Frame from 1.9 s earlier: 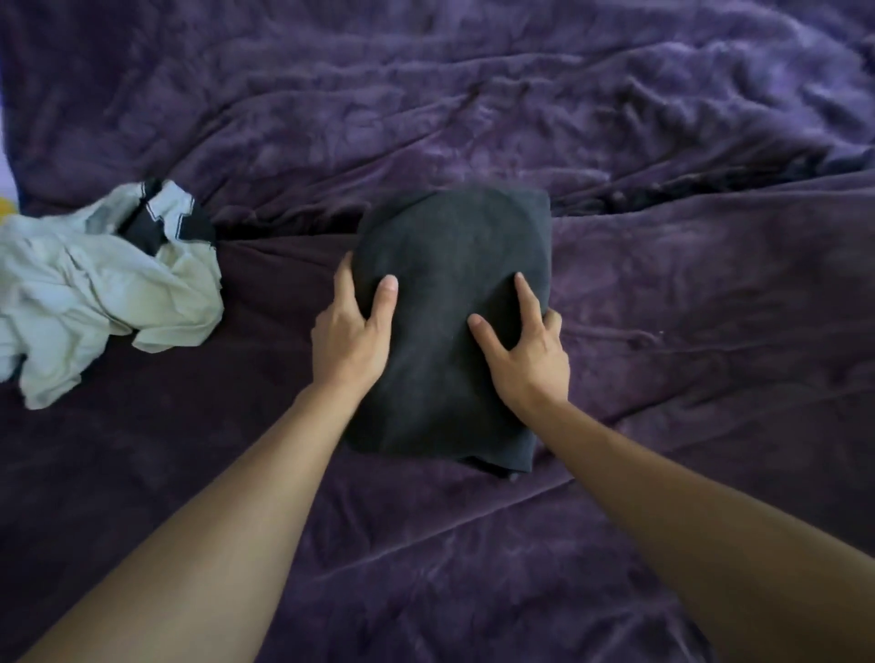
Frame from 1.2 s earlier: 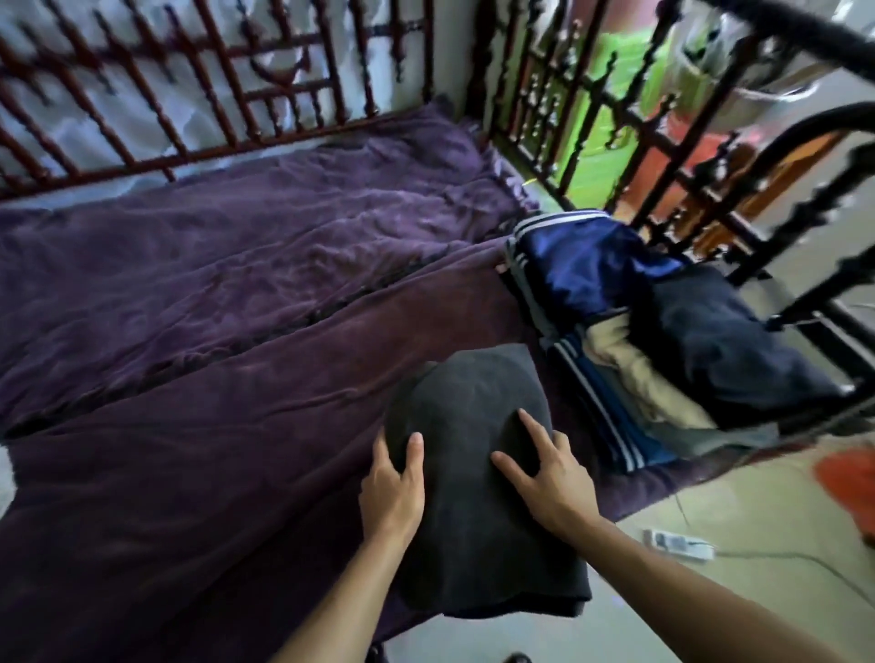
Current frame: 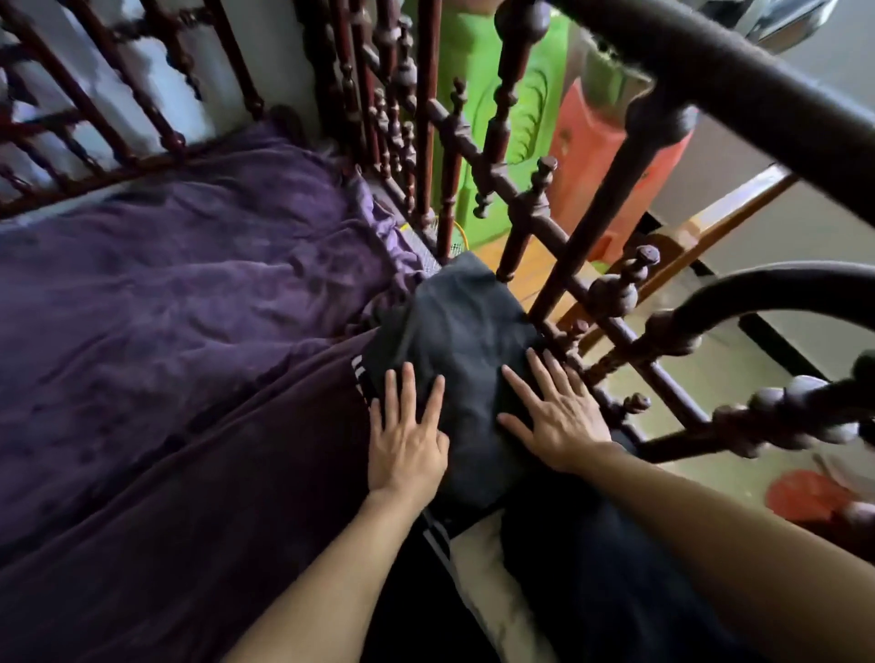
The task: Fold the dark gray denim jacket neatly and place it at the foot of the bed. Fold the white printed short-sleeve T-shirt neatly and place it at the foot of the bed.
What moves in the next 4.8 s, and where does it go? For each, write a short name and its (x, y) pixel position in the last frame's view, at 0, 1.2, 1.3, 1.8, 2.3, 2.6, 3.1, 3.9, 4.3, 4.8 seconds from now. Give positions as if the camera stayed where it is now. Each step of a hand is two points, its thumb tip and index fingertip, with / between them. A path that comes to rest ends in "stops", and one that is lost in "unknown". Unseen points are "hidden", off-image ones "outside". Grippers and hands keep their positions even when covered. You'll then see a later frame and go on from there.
dark gray denim jacket: (468, 383) (395, 419) stops

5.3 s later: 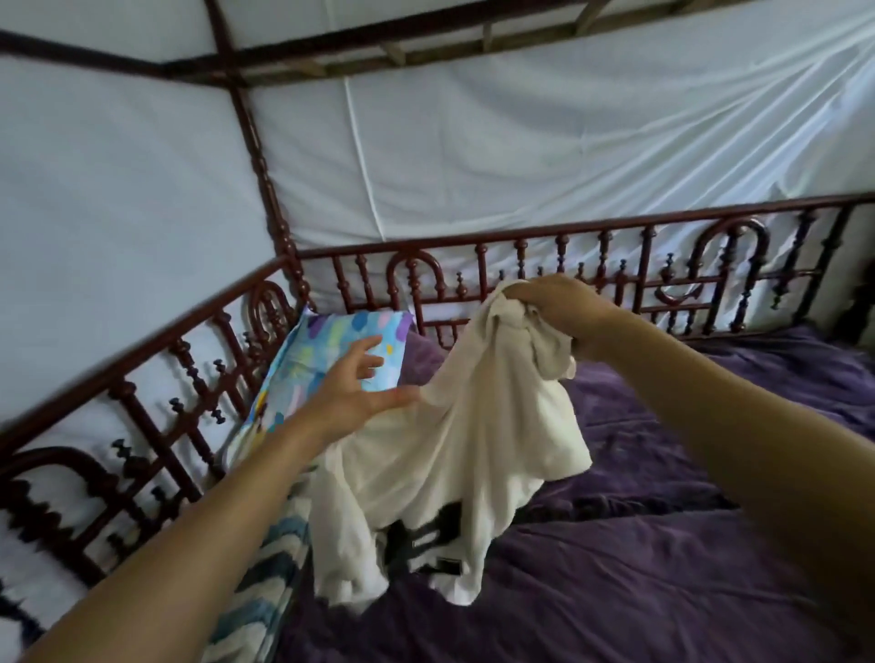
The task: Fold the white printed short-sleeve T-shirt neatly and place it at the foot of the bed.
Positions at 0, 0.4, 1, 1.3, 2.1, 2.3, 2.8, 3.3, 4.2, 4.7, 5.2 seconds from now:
white printed T-shirt: (458, 444) (477, 459) (418, 436) (435, 468) (472, 478) (465, 495) (460, 457) (638, 553) outside outside (793, 632)
left hand: (413, 391)/(391, 347) (421, 295)/(438, 301) (280, 342)/(298, 341) (376, 438)/(362, 393) (374, 318)/(371, 325) (415, 379)/(395, 376) (389, 307)/(367, 331) (634, 357)/(595, 365) (864, 527)/(851, 513) (646, 553)/(638, 532) (623, 494)/(617, 500)
right hand: (504, 295)/(503, 311) (518, 357)/(502, 365) (522, 372)/(506, 387) (411, 312)/(416, 324) (588, 407)/(596, 405) (602, 419)/(607, 427) (549, 454)/(587, 450) (790, 572)/(824, 615) outside (820, 585)/(802, 534) (832, 487)/(822, 486)

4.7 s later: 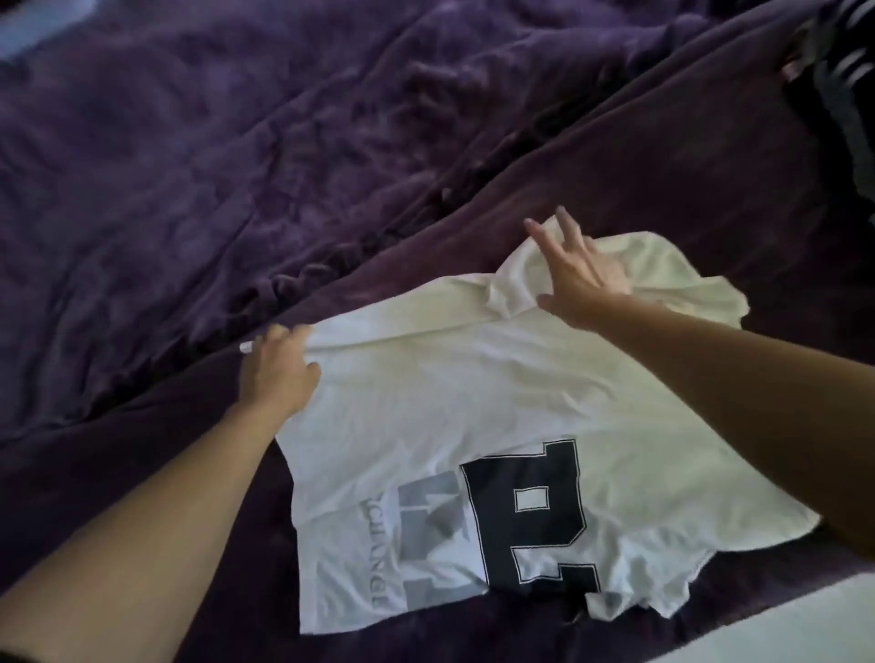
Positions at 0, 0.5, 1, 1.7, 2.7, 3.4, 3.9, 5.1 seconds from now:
white printed T-shirt: (506, 431) (500, 361) (501, 383) (481, 409) (490, 492) (487, 363) (496, 368) (414, 401)
left hand: (313, 366)/(306, 330) (276, 272)/(272, 284) (358, 489)/(354, 476) (363, 553)/(367, 537) (271, 621)/(268, 622) (332, 367)/(318, 349) (426, 340)/(419, 318) (412, 451)/(411, 419)
right hand: (543, 300)/(531, 228) (586, 113)/(573, 117) (569, 412)/(564, 401) (681, 419)/(655, 429) (771, 476)/(742, 447) (576, 168)/(592, 146) (636, 266)/(624, 272) (518, 309)/(523, 297)

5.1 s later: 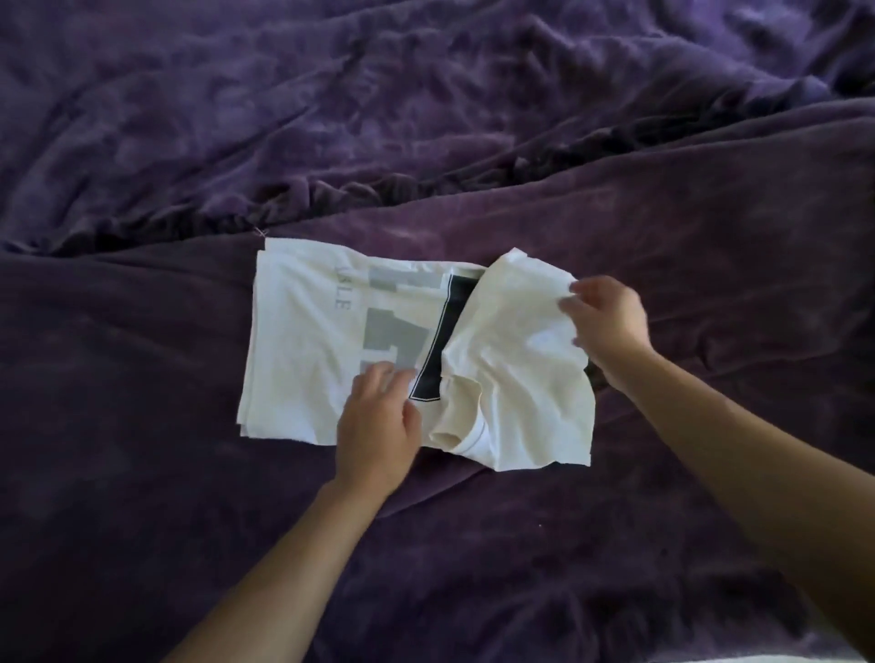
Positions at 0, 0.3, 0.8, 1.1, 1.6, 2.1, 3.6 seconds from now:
white printed T-shirt: (424, 355) (417, 353) (325, 350) (328, 351) (345, 355) (539, 578) outside
left hand: (406, 404)/(414, 372) (446, 433)/(462, 414) (200, 436)/(213, 416) (241, 373)/(232, 346) (305, 327)/(316, 296) (490, 520)/(500, 467) outside
right hand: (560, 300)/(566, 291) (542, 362)/(556, 356) (261, 356)/(277, 314) (398, 358)/(411, 324) (380, 361)/(395, 316) (596, 555)/(615, 494) outside

